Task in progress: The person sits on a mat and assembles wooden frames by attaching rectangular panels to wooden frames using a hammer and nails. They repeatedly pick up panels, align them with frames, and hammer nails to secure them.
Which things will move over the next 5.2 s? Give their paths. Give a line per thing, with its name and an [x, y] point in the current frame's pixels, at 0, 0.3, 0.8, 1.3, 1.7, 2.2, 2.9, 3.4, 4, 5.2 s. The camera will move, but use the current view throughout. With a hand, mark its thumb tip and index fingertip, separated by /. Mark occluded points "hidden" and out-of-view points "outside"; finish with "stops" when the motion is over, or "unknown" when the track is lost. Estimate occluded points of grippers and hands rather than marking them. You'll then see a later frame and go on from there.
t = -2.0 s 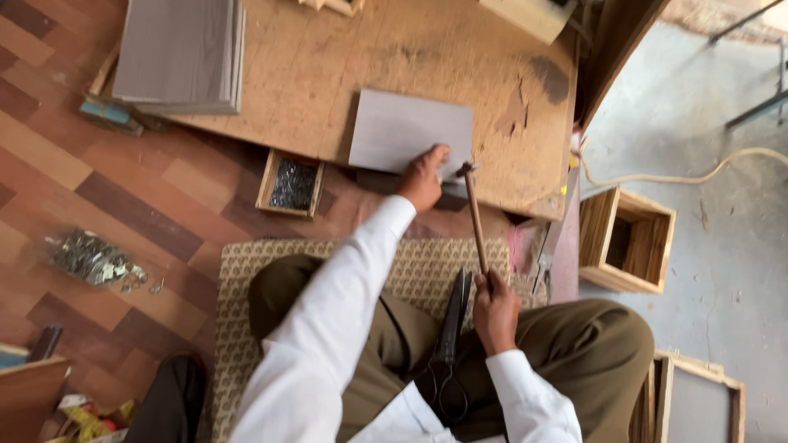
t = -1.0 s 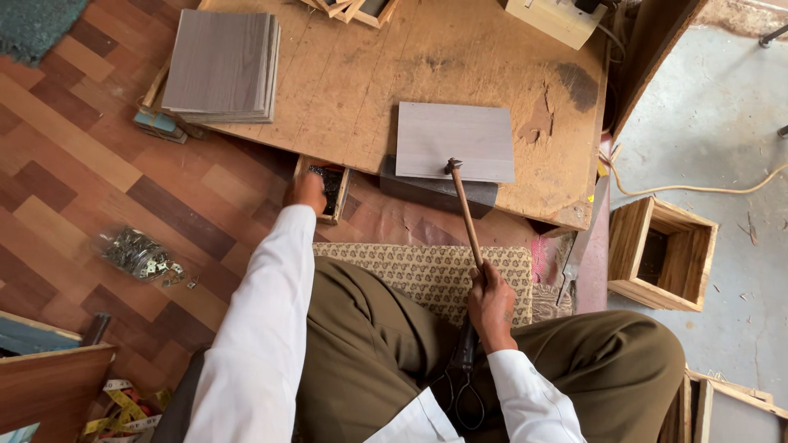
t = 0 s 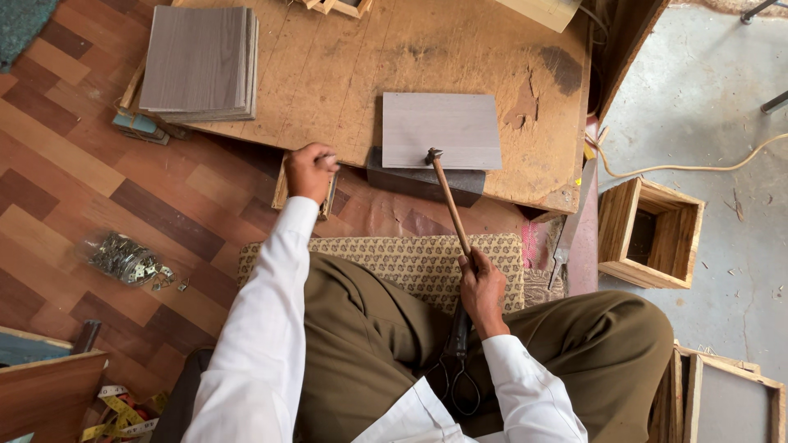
wooden-handled hammer: [452, 209] [451, 208] [451, 203] [450, 203] [434, 194] [429, 200] [437, 186] [431, 187] [441, 192] [527, 204]
wooden frame with grey backing panel: [441, 132] [441, 132] [441, 132] [441, 132] [441, 132] [441, 132] [439, 127] [437, 126] [436, 127] [468, 174]
left hand: [331, 154]/[336, 150] [374, 152]/[378, 148] [391, 155]/[394, 153] [397, 159]/[395, 158] [394, 160]/[394, 158] [394, 160]/[393, 159] [382, 159]/[387, 143] [383, 158]/[385, 140] [382, 159]/[384, 140] [363, 211]/[369, 201]
right hand: [463, 257]/[471, 248] [461, 257]/[469, 249] [461, 253]/[468, 246] [460, 253]/[467, 246] [450, 247]/[456, 235] [445, 249]/[451, 237] [448, 240]/[453, 227] [446, 244]/[450, 232] [455, 246]/[458, 239] [465, 227]/[462, 224]

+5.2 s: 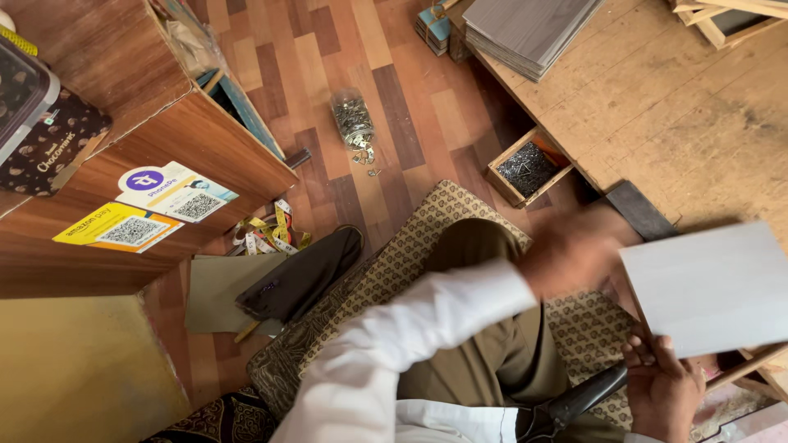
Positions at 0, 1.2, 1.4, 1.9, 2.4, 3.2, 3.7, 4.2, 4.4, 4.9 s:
wooden frame with grey backing panel: [712, 290] [708, 254] [708, 254] [708, 254] [708, 254] [710, 257] stops
small metal hanger: hidden [635, 327] [654, 348] [648, 329] [669, 330] [666, 315] [668, 317] [663, 314] stops
left hand: [598, 249]/[615, 246] [637, 320]/[644, 320] [657, 341]/[663, 341] [651, 327]/[652, 322] [647, 306]/[654, 298] [662, 310]/[662, 309] [660, 309]/[661, 308] [661, 308]/[664, 309] [660, 308]/[663, 307] [659, 306]/[660, 303]
right hand: [664, 337]/[660, 330] [644, 347]/[641, 335] [664, 357]/[653, 352] [657, 340]/[649, 331] [679, 337]/[673, 336] [687, 322]/[679, 322] [679, 323]/[672, 318] stops

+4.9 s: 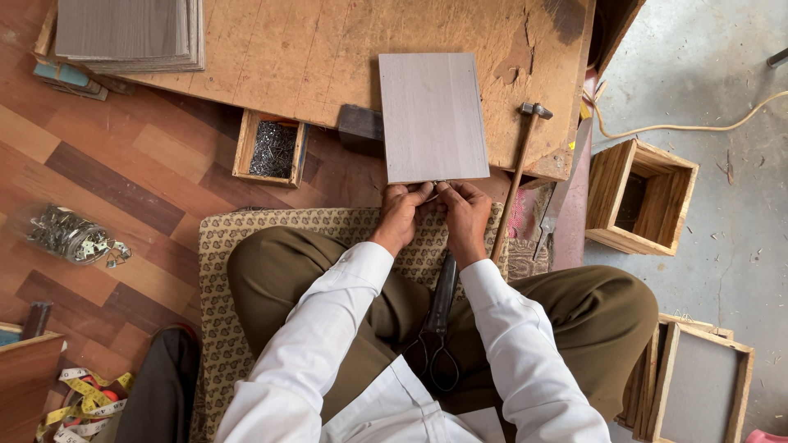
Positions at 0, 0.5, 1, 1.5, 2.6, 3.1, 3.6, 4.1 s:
wooden-handled hammer: [517, 175] [517, 175] [517, 175] [504, 188] [503, 187] [502, 187] [503, 179] [474, 176]
wooden frame with grey backing panel: [433, 118] [435, 118] [429, 98] [428, 78] stops
small metal hanger: [436, 185] [437, 185] [423, 164] [420, 141] stops
left hand: [430, 183]/[430, 179] [431, 184]/[435, 181] [416, 160]/[419, 160] [382, 153]/[383, 150] [270, 142]/[274, 139] [376, 125]/[382, 125] [416, 130]/[420, 130] [414, 129]/[420, 129]
right hand: [443, 184]/[438, 185] [444, 184]/[440, 184] [486, 191]/[492, 186] [475, 223]/[486, 210] [472, 212]/[477, 208] [470, 215]/[477, 209] [484, 200]/[474, 208] [470, 233]/[471, 226]

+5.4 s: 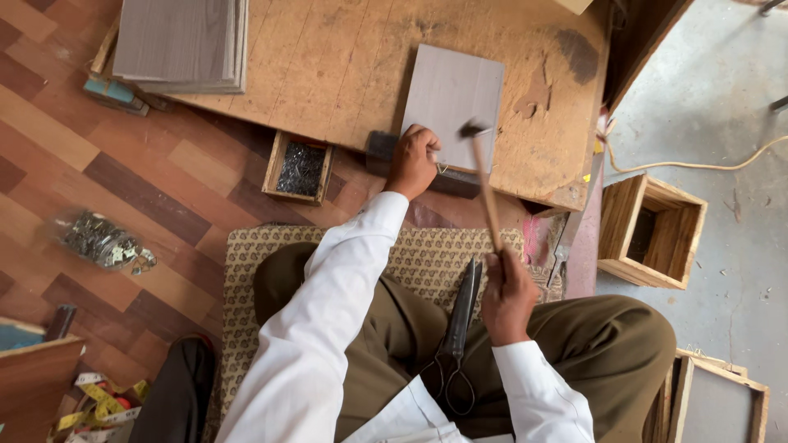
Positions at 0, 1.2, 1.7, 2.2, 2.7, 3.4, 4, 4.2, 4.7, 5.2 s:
wooden-handled hammer: [488, 199] [520, 225] [499, 284] [499, 284] [499, 284] [513, 230] [512, 232] [513, 232] [518, 232] [482, 213]
wooden frame with grey backing panel: [453, 107] [466, 108] [491, 167] [455, 93] [445, 111] stops
left hand: [428, 153]/[433, 148] [470, 139]/[470, 141] [423, 116]/[427, 119] [308, 183]/[311, 173] [307, 175]/[305, 171] [416, 171]/[422, 165] [447, 158]/[449, 158] stops
right hand: [494, 256]/[501, 243] [524, 250]/[530, 243] [540, 233]/[527, 243] [479, 156]/[485, 136] [487, 195]/[503, 179] [495, 250]/[511, 235] [496, 252]/[496, 246] [496, 264]/[494, 258] [504, 267]/[494, 261] [487, 278]/[496, 260]

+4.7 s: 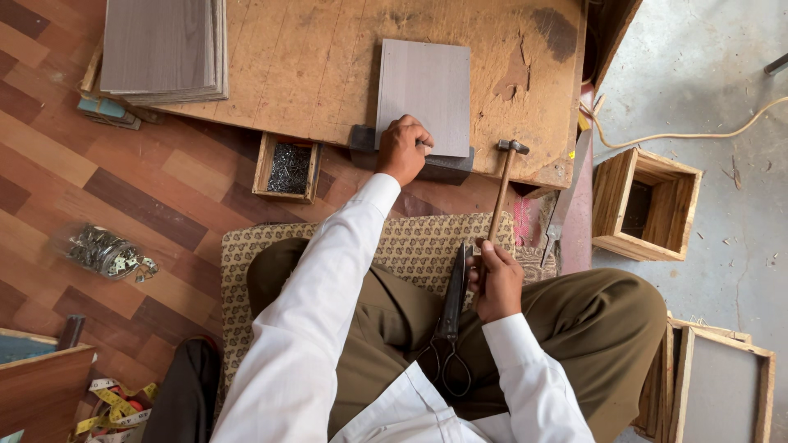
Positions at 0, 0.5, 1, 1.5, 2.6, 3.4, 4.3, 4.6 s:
wooden-handled hammer: [497, 209] [459, 193] [468, 186] [485, 180] [506, 201] [489, 217] stops
wooden frame with grey backing panel: [424, 97] [424, 97] [424, 97] [424, 97] [422, 97] [456, 118] outside outside
left hand: [426, 146]/[428, 148] [422, 145]/[425, 147] [420, 146]/[422, 147] [409, 138]/[416, 123] [391, 135]/[367, 121] [328, 120]/[320, 105] [343, 241]/[331, 234] [347, 242]/[338, 232]
right hand: [486, 244]/[477, 240] [468, 255]/[477, 237] [474, 252]/[483, 237] [481, 251]/[490, 235] [491, 241]/[483, 242] [494, 184]/[489, 178] [475, 196]/[469, 175] [671, 271]/[671, 269]

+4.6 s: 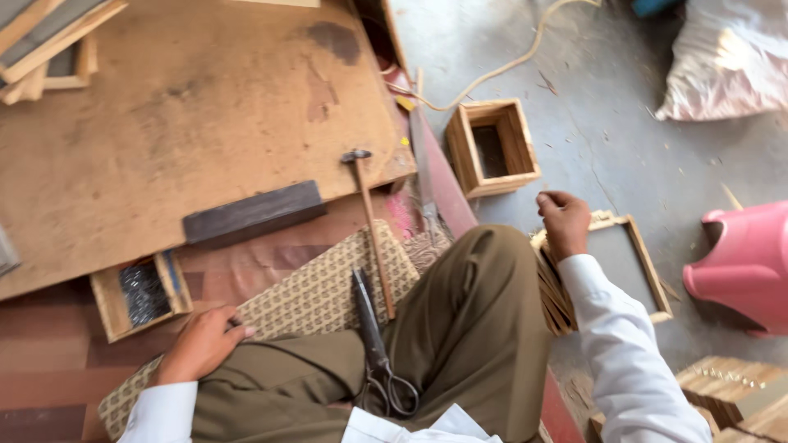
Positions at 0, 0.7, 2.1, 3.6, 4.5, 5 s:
empty wooden frame: [499, 143] [487, 131] [162, 142] [106, 231] stops
grey wood-grain panel: outside outside outside outside [144, 146] [218, 176]
left hand: [252, 328]/[239, 323] [253, 320]/[236, 321] [118, 268]/[111, 268] outside [85, 237]/[77, 228] [169, 236]/[161, 227]
right hand: [537, 194]/[538, 191] [488, 166]/[493, 166] [316, 139]/[306, 144] [298, 163]/[301, 157] [312, 150]/[308, 142] [300, 187]/[287, 162]

